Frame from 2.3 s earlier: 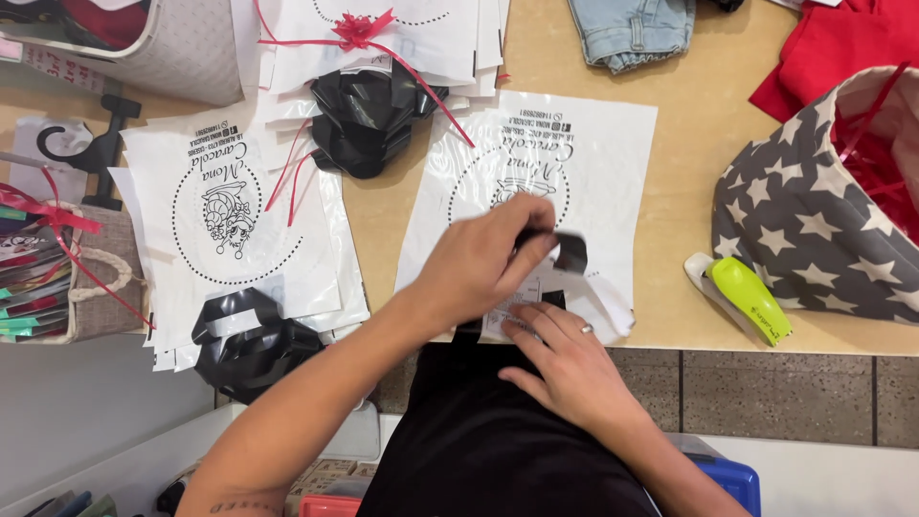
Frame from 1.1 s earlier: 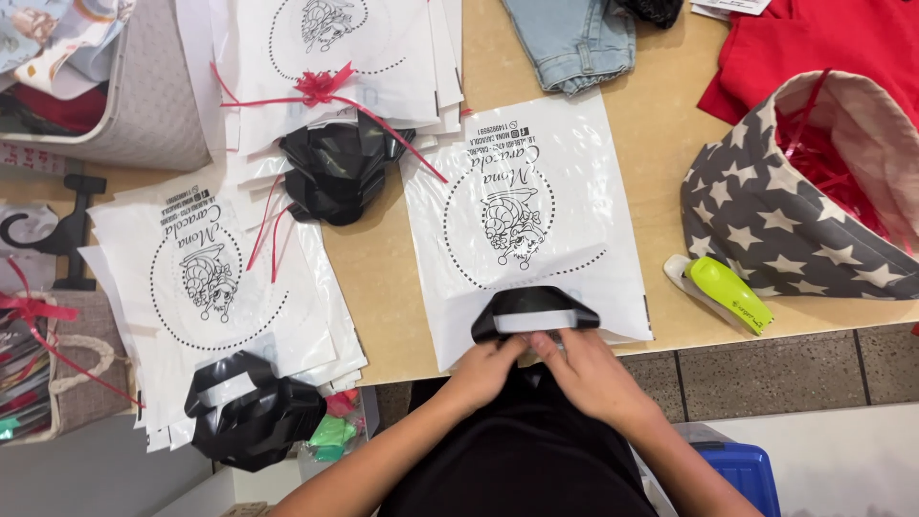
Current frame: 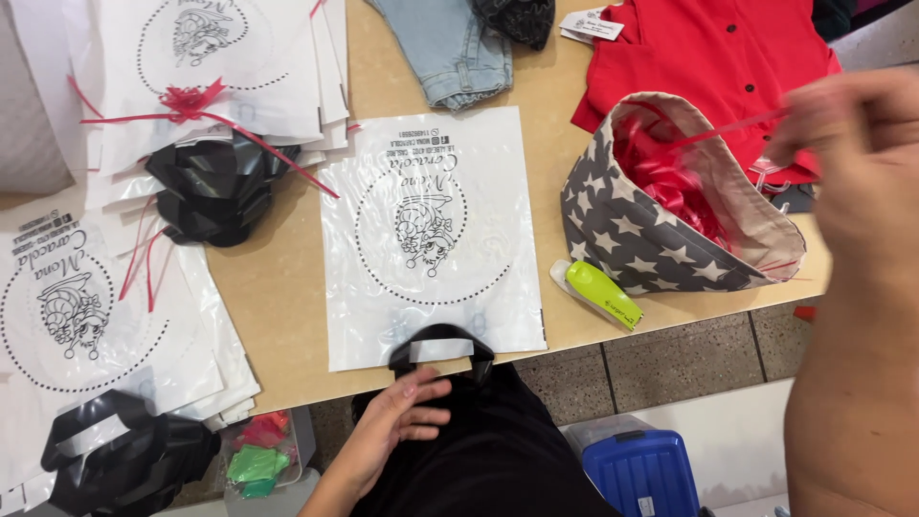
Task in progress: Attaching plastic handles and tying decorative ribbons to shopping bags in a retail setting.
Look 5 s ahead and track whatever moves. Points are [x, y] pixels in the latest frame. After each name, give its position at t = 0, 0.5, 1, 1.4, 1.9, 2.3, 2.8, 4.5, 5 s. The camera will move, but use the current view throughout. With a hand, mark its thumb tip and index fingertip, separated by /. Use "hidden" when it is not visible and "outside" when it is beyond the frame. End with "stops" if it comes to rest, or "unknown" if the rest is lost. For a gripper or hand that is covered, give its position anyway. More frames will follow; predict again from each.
red ribbon bow: hidden [440, 374] [367, 377] [403, 383] [450, 353] [446, 357] [337, 366] hidden hidden
left hand: [416, 389]/[436, 376] [374, 354]/[458, 359] [377, 396]/[390, 347] [395, 390]/[394, 352] [426, 401]/[414, 348] [425, 390]/[429, 378] [263, 461]/[281, 470] unknown
right hand: [798, 93]/[789, 109] [382, 482]/[377, 474] [376, 474]/[379, 438] [404, 395]/[422, 353] [471, 353]/[462, 337] [464, 361]/[445, 335] [389, 338]/[365, 307] unknown

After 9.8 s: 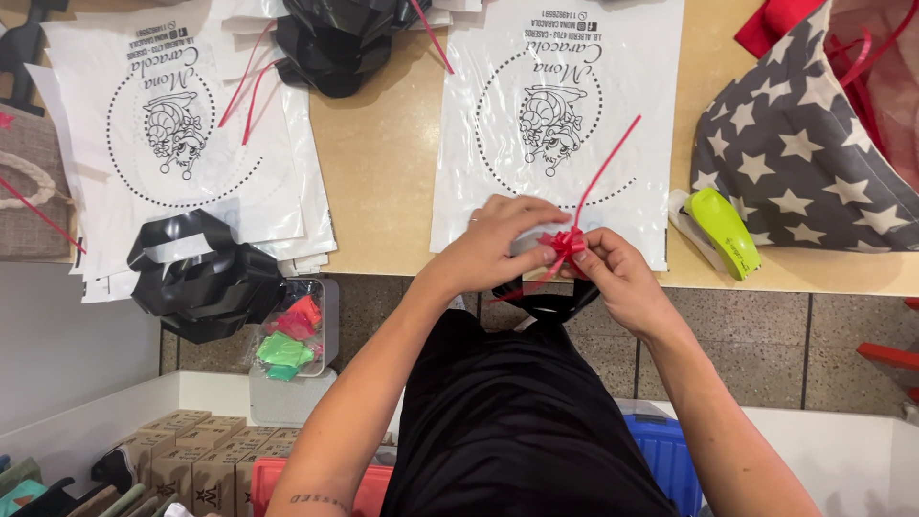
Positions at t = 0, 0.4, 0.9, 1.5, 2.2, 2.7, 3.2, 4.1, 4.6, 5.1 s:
red ribbon bow: [567, 246] [547, 203] [570, 255] [565, 256] [559, 251] [559, 245] stops
left hand: [557, 251]/[564, 221] [544, 228]/[549, 190] [570, 272]/[579, 233] [551, 253]/[549, 223] [537, 244]/[537, 221] [539, 237]/[539, 216] [539, 240]/[539, 219] [536, 238]/[535, 219] [543, 245]/[540, 220] [538, 355]/[529, 346]
right hand: [574, 245]/[567, 247] [594, 240]/[583, 226] [596, 239]/[570, 231] [599, 243]/[585, 247] [591, 251]/[595, 231] [591, 244]/[592, 228] [587, 252]/[582, 235] [593, 249]/[588, 237] stops

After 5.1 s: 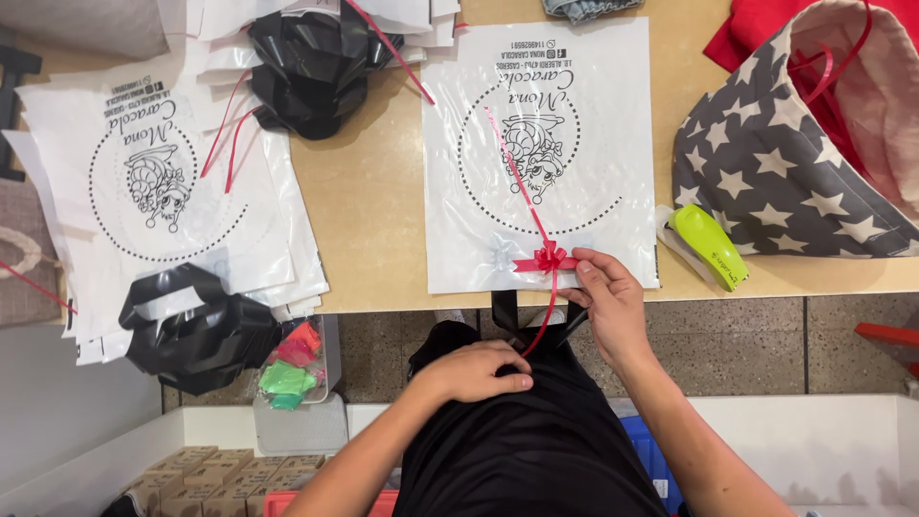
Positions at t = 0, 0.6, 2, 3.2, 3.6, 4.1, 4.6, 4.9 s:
red ribbon bow: [549, 258] [562, 243] [549, 266] [538, 277] [528, 281] [527, 290] [540, 276] [547, 273]
left hand: [535, 377]/[526, 366] [484, 378]/[473, 374] [541, 278]/[548, 247] [522, 282]/[536, 260] [513, 267]/[530, 255] [520, 273]/[537, 244] [530, 287]/[535, 259] [532, 280]/[539, 269]
right hand: [585, 263]/[579, 251] [598, 252]/[587, 247] [574, 256]/[575, 240] [556, 304]/[549, 292] [565, 301]/[554, 291] [539, 303]/[540, 293] [547, 292]/[552, 282] [557, 289]/[559, 280]

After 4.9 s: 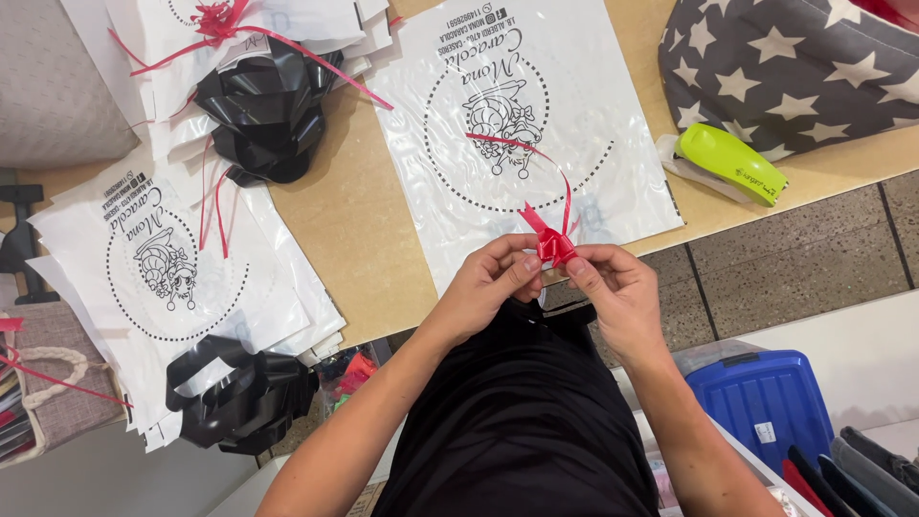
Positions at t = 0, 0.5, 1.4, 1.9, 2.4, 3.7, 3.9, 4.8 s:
red ribbon bow: [554, 247] [551, 260] [558, 253] [558, 250] [560, 251] [562, 256] [562, 259] [570, 289]
left hand: [539, 260]/[546, 245] [559, 284]/[555, 247] [561, 264]/[566, 263] [558, 263]/[563, 265] [562, 261]/[559, 274] [561, 267]/[559, 282] [557, 270]/[566, 278] [563, 291]/[593, 270]
right hand: [570, 261]/[571, 251] [567, 267]/[576, 251] [576, 270]/[574, 272] [584, 262]/[578, 266] [568, 268]/[589, 246] [564, 276]/[585, 260] [558, 282]/[577, 270] [589, 303]/[586, 293]

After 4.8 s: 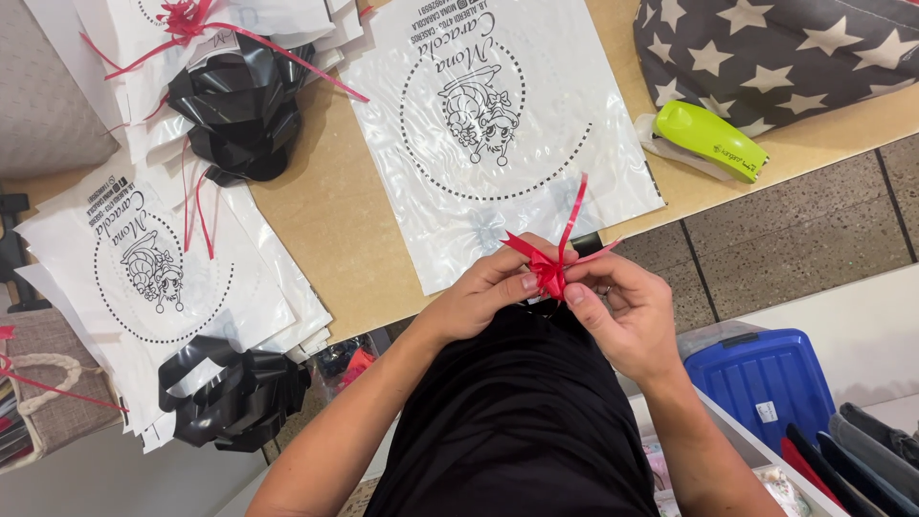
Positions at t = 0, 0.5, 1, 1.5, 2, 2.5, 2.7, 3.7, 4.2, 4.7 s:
red ribbon bow: [549, 274] [547, 275] [545, 272] [531, 278] [535, 281] [529, 274] [531, 269] [544, 237] [536, 226] [534, 225]
left hand: [541, 277]/[571, 254] [538, 279]/[563, 251] [531, 274]/[555, 249] [522, 278]/[545, 251] [526, 281]/[543, 252] [524, 275]/[542, 246] [526, 274]/[543, 246] [532, 235]/[546, 230] [518, 208]/[538, 244] [518, 208]/[545, 234]
right hand: [568, 287]/[566, 277] [557, 285]/[565, 279] [562, 273]/[566, 271] [562, 276]/[564, 278] [553, 284]/[562, 276] [557, 288]/[556, 286] [552, 286]/[557, 281] [551, 243]/[562, 245] [559, 224]/[558, 223] [553, 224]/[557, 218]

